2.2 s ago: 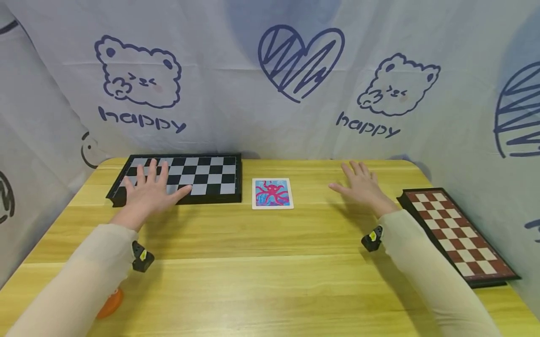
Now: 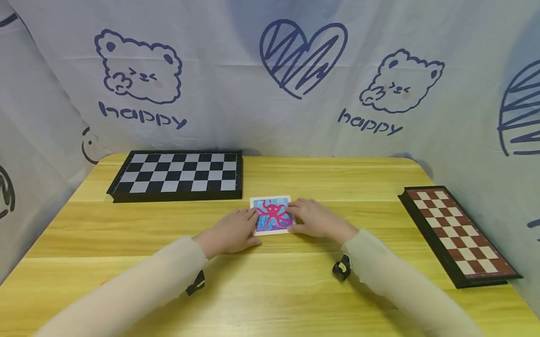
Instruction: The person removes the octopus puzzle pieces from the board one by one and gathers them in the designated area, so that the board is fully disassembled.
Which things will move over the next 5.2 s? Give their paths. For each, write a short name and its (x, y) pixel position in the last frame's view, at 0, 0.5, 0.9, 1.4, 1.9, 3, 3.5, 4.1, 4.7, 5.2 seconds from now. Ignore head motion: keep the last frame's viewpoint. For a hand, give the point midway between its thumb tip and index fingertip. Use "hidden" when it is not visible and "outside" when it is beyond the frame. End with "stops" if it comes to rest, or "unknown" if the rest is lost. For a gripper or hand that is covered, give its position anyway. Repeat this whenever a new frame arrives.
wooden octopus puzzle board: (273, 215) (268, 235) stops
blue corner puzzle piece with pink tentacle: (260, 204) (256, 223) (256, 225) (255, 225) (255, 224) (268, 210) (305, 204) (309, 209) stops
blue puzzle piece with octopus head: (271, 204) (268, 222) (269, 224) hidden hidden (268, 224) stops
light blue corner puzzle piece: (283, 203) (280, 221) (280, 222) hidden hidden (282, 224) (282, 224) (282, 224) (282, 224) hidden
blue edge puzzle piece with pink stripe: (262, 214) (256, 234) stops
pink octopus body puzzle piece: (273, 214) (268, 234) stops
blue puzzle piece with pink curved tentacles: (284, 213) (282, 233) stops
right hand: (284, 216) (282, 236) (278, 234) (256, 223) (254, 224) (269, 203) (303, 197) (305, 201) (287, 201) (262, 223)

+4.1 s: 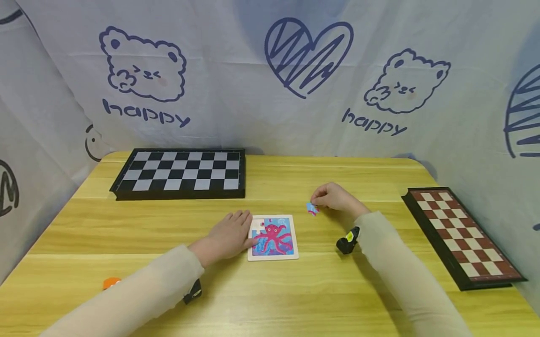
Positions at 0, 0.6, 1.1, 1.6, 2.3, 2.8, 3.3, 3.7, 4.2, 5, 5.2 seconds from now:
right hand: (308, 200) (290, 201) (265, 222) (262, 225) (265, 221) (269, 219) (270, 223) (270, 224) (271, 225) (275, 219) (278, 215)

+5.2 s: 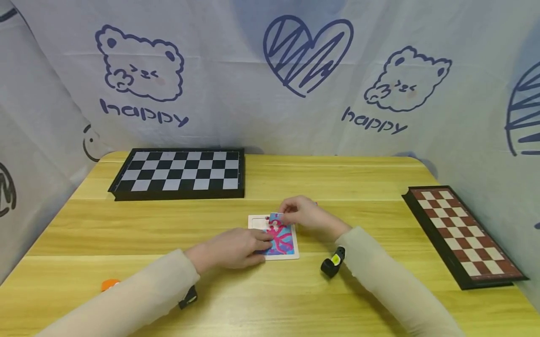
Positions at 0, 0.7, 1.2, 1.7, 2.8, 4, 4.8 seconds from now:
blue puzzle piece with octopus head: (275, 217) (336, 204) (340, 205) stops
light blue corner puzzle piece: hidden (285, 223) (285, 223) (285, 223) (285, 223) (285, 221) (334, 201)
left hand: (268, 247) (255, 231) (255, 231) unknown
right hand: (278, 215) (332, 199) (335, 200) (331, 196) (278, 227) (281, 217) (328, 194)

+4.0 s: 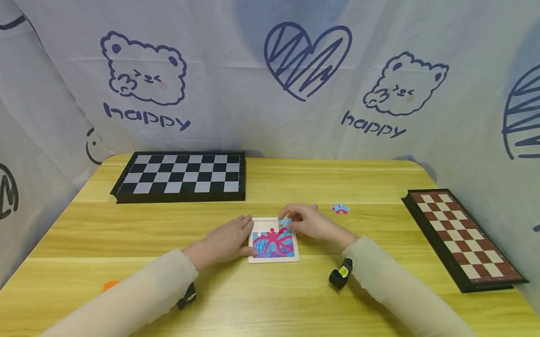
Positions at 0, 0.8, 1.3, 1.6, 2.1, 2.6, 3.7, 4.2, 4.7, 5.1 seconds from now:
light blue corner puzzle piece: (285, 223) (334, 203) (368, 207) (370, 208) (370, 209) hidden (370, 209) stops
right hand: (281, 219) (328, 196) (361, 200) (363, 201) (362, 199) (327, 194) (262, 233) (261, 233) (262, 230) (266, 226)

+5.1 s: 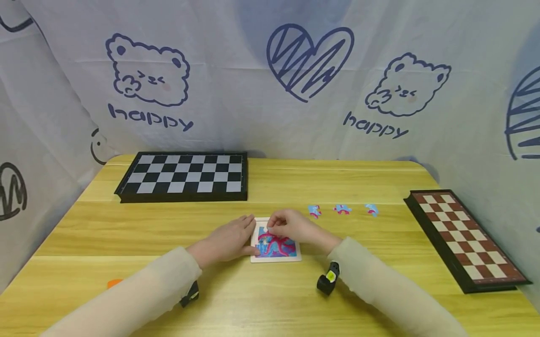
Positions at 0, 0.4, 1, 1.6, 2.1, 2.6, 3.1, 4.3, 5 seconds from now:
blue edge puzzle piece with pink stripe: (266, 235) (294, 226) (320, 233) stops
pink octopus body puzzle piece: (277, 239) (277, 239) (277, 239) (277, 239) (277, 239) (277, 239) (275, 237) (276, 235) (300, 227)
right hand: (268, 226) (294, 219) (318, 225) (320, 226) (305, 222) (279, 229) (271, 233) (274, 228) (297, 217)

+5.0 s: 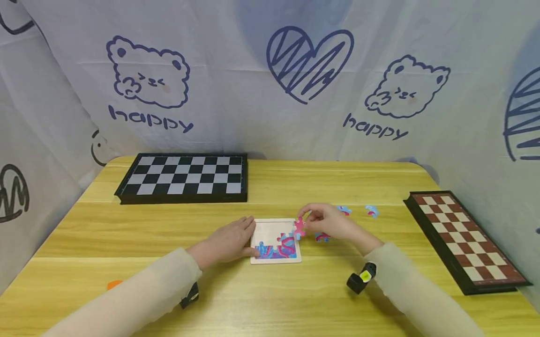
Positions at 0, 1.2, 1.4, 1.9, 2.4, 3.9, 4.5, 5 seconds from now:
pink octopus body puzzle piece: (300, 228) (351, 234) stops
blue puzzle piece with pink curved tentacles: (288, 240) (288, 240) (288, 240) (288, 240) (288, 240) (288, 239) (291, 235) (339, 223)
right hand: (297, 219) (344, 222) (344, 222) (321, 217) (292, 225) (286, 239) (291, 233) (337, 219)

